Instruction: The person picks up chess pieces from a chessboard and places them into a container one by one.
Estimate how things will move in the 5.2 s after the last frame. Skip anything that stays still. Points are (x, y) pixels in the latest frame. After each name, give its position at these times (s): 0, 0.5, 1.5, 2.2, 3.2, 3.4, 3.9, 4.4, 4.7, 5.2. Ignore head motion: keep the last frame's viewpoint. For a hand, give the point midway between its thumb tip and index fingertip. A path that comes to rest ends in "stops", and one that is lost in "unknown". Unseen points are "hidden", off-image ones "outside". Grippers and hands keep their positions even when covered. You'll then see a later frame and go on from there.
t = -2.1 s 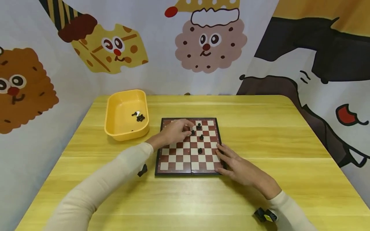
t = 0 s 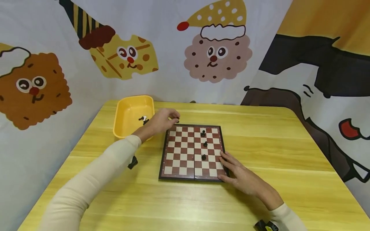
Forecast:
black chess piece: (177, 121) (161, 114) hidden (150, 110) stops
black chess piece: (204, 133) (204, 133) (204, 133) (204, 133) (204, 133) (204, 133) (203, 133) (201, 128) (198, 126) (191, 124)
left hand: (180, 119) (162, 111) (155, 108) (171, 121) (205, 132) (206, 132) (205, 134) (203, 130) (201, 128) (193, 126)

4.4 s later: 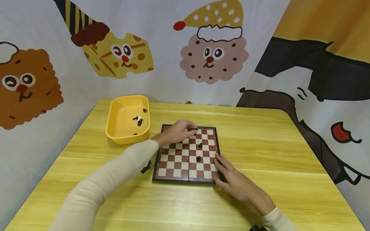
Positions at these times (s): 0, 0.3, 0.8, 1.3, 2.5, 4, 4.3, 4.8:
black chess piece: (196, 130) (194, 127) (186, 125) (183, 126) (161, 120) (137, 132) stops
left hand: (198, 132) (196, 129) (188, 127) (186, 124) (163, 122) (141, 113) (154, 115) (173, 115)

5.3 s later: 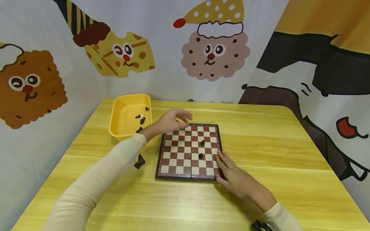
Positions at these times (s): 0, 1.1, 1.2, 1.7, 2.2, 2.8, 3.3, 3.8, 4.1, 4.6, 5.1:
black chess piece: (202, 142) (203, 142) (204, 142) (201, 138) (190, 131) (173, 119) (155, 114) (142, 128) stops
left hand: (192, 122) (206, 143) (206, 142) (203, 136) (193, 130) (175, 118) (156, 112) (143, 114) (145, 113) (163, 115) (181, 122)

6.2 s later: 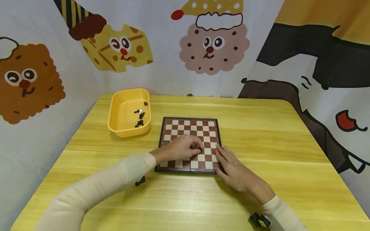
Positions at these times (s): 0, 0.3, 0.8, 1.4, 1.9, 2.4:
black chess piece: (200, 150) (199, 150) (190, 132) (155, 112) (139, 110) (146, 111)
left hand: (203, 151) (202, 150) (192, 131) (157, 111) (140, 108) (135, 108)

